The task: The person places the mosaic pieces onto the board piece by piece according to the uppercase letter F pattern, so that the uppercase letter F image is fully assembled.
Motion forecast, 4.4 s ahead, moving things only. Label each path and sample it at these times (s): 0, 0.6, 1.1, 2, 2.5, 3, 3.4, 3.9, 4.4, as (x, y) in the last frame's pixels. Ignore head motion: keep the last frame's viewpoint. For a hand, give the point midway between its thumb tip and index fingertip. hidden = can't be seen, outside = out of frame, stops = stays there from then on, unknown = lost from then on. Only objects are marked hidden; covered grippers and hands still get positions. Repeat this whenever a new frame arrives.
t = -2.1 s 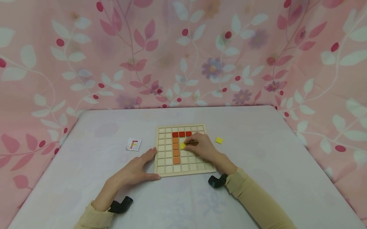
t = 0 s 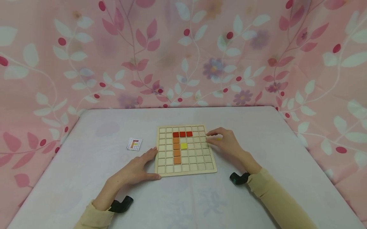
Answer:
yellow square mosaic tile: (219, 140) (219, 140) (219, 140) (218, 139) (208, 142) (196, 144) (190, 145) (190, 146) hidden
right hand: (206, 138) (220, 140) (220, 141) (218, 140) (209, 142) (197, 145) (191, 146) (191, 146) unknown

